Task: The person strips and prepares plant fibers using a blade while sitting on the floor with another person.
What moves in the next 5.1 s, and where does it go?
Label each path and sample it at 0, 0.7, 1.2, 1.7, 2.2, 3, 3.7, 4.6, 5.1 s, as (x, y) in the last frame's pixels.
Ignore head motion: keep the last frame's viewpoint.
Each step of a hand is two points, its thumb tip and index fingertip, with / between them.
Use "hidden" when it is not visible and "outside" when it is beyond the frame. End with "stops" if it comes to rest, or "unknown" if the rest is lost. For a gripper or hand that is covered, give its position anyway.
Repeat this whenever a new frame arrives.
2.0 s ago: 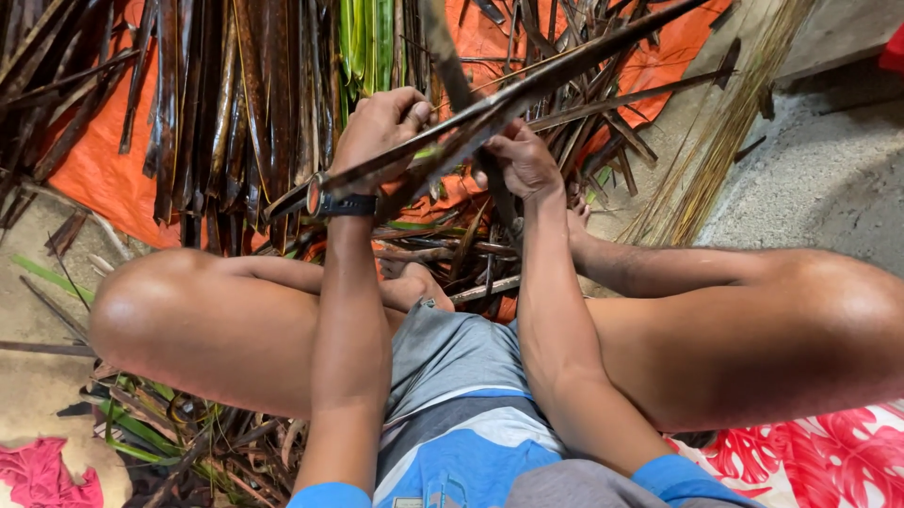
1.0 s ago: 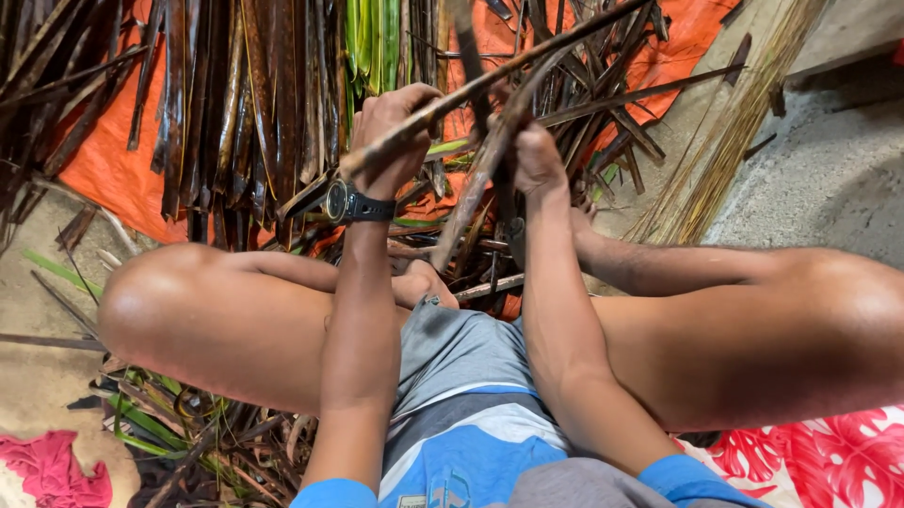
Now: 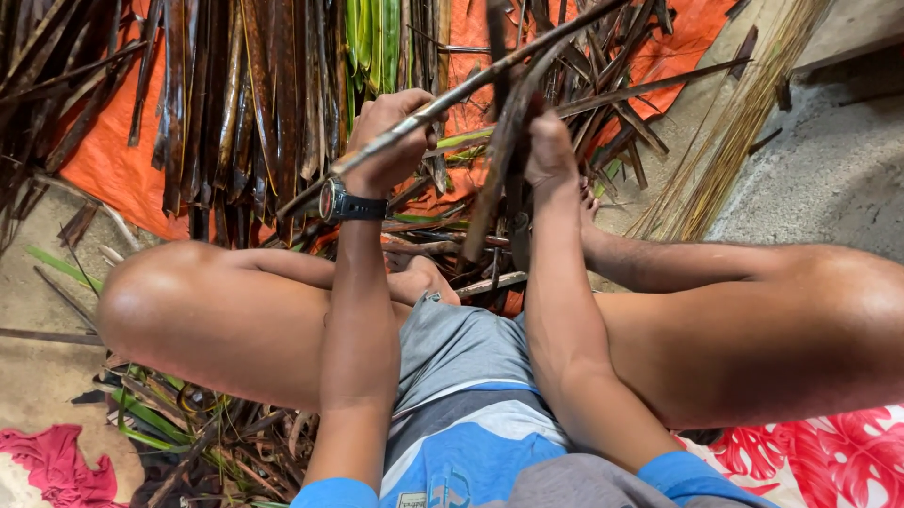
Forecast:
dark machete: (504, 113) (452, 106) (565, 103) (527, 94) (564, 103) (499, 88) (578, 89) (644, 93) (471, 83)
brown palm leaflet with thin midrib: (487, 75) (495, 88) (539, 71) (544, 73) (547, 100) (510, 81) (535, 70) (502, 80) (478, 50)
left hand: (429, 107)/(445, 120) (425, 109)/(438, 107) (421, 122)/(432, 134) (457, 103)/(464, 103) (430, 138)/(430, 147) (483, 69)/(475, 98) (431, 99)/(431, 116) (363, 112)/(361, 121) (467, 45)/(462, 67)
right hand: (503, 116)/(498, 89) (475, 128)/(471, 109) (582, 91)/(596, 53) (534, 92)/(543, 62) (574, 81)/(588, 46) (507, 107)/(509, 59) (584, 81)/(605, 39) (676, 53)/(739, 19) (489, 100)/(493, 42)

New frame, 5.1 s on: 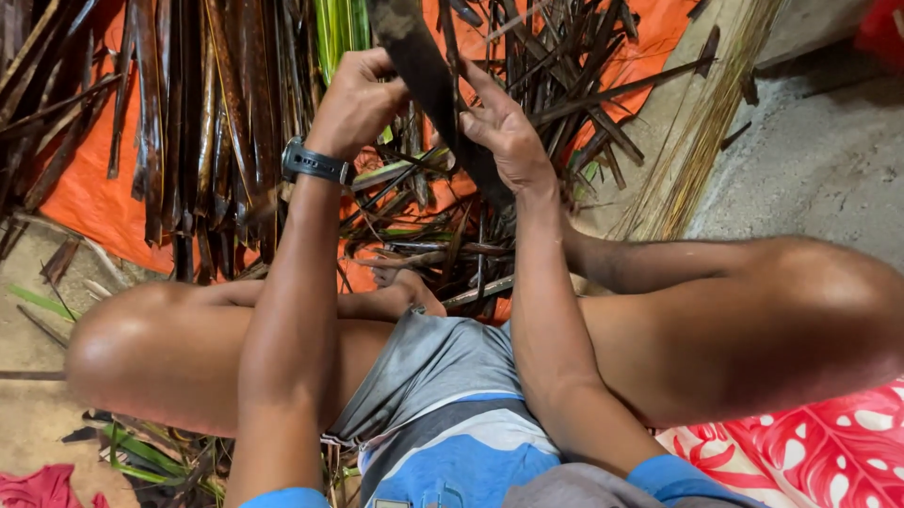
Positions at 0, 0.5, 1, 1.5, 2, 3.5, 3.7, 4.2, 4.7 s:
dark machete: (441, 99) (534, 108) (503, 115) (554, 109) (478, 109) (472, 107) (438, 107) (521, 110) (491, 114)
brown palm leaflet with thin midrib: (445, 68) (482, 75) (468, 77) (467, 80) (454, 68) (454, 82) (445, 85) (468, 82) (466, 81)
thin dark leaf strip: hidden (446, 143) (509, 213) (519, 205) (509, 219) (502, 218) (499, 224) (521, 212) (513, 220)
left hand: (432, 64)/(430, 84) (435, 94)/(442, 101) (437, 84)/(445, 87) (403, 104)/(415, 112) (415, 88)/(425, 87) (428, 94)/(434, 107) (432, 92)/(434, 109) (429, 95)/(436, 99) (424, 97)/(430, 97)
right hand: (459, 115)/(459, 58) (539, 88)/(561, 24) (499, 108)/(504, 46) (565, 75)/(592, 25) (480, 117)/(476, 58) (481, 111)/(489, 41) (453, 129)/(441, 73) (520, 93)/(524, 45) (501, 100)/(502, 50)

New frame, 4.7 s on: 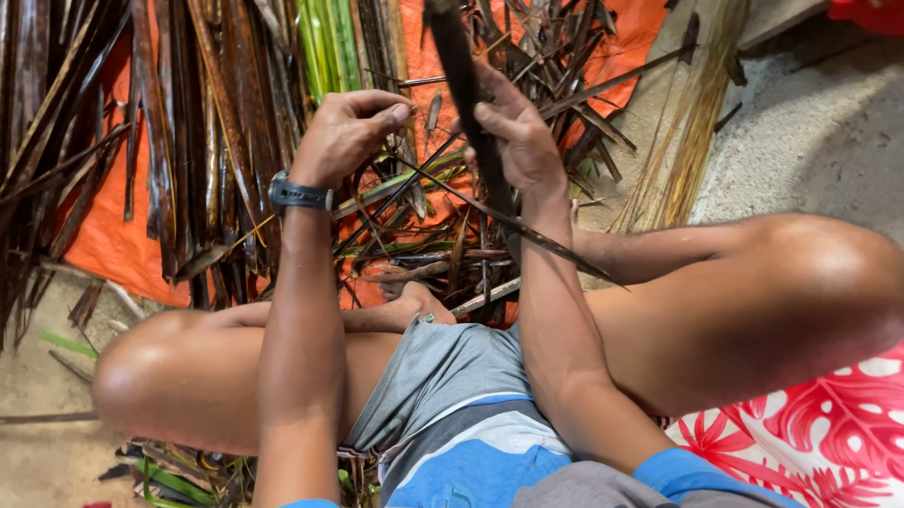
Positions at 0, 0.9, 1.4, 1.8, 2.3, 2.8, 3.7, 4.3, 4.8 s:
dark machete: (473, 120) (500, 114) (458, 123) (534, 114) (506, 114) (523, 115) (508, 118) (512, 114) (545, 113)
brown palm leaflet with thin midrib: (445, 92) (453, 87) (437, 93) (431, 94) (423, 98) (439, 95) (431, 95) (449, 97) (390, 97)
thin dark leaf strip: (506, 220) (508, 221) (501, 230) (521, 215) (513, 221) (518, 219) (518, 222) (518, 223) (524, 218)
left hand: (406, 111)/(413, 110) (419, 107)/(425, 109) (410, 99)/(418, 109) (390, 110)/(398, 117) (379, 115)/(388, 117) (400, 116)/(406, 117) (388, 112)/(396, 117) (418, 112)/(423, 117) (360, 114)/(365, 123)
right hand: (481, 106)/(477, 58) (503, 93)/(512, 43) (460, 123)/(456, 72) (537, 80)/(553, 35) (506, 99)/(513, 46) (533, 82)/(549, 34) (507, 99)/(513, 44) (515, 95)/(525, 44) (557, 74)/(579, 31)

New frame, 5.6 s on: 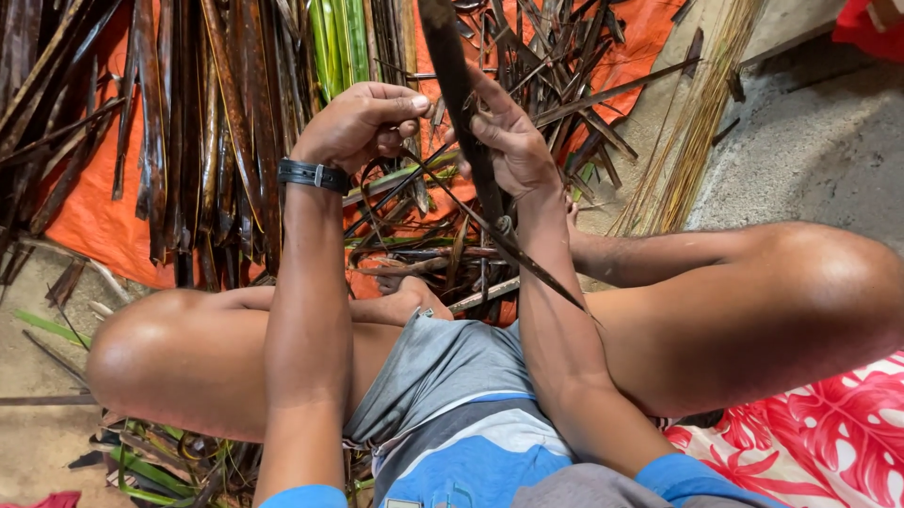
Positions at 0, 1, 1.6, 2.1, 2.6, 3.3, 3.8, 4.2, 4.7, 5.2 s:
dark machete: (463, 113) (571, 109) (469, 124) (549, 134) (477, 131) (497, 136) (493, 136) (495, 136) (500, 135) (490, 139)
brown palm leaflet with thin midrib: (441, 99) (411, 106) (446, 106) (449, 110) (449, 107) (443, 112) (327, 60) (336, 62) (308, 104) (320, 179)
thin dark leaf strip: (494, 233) (530, 224) (494, 238) (534, 236) (493, 237) (503, 237) stops
left hand: (426, 104)/(428, 115) (364, 124)/(367, 128) (422, 107)/(423, 118) (399, 140)/(405, 141) (435, 107)/(440, 117) (432, 121)/(435, 129) (325, 45)/(318, 33) (284, 42)/(288, 45) (400, 90)/(401, 137) (420, 134)/(425, 152)
right hand: (470, 128)/(462, 70) (584, 73)/(610, 26) (469, 120)/(463, 68) (572, 76)/(595, 36) (477, 113)/(474, 64) (495, 99)/(500, 50) (499, 98)/(499, 57) (492, 106)/(492, 64) (500, 101)/(495, 85) (486, 109)/(479, 94)

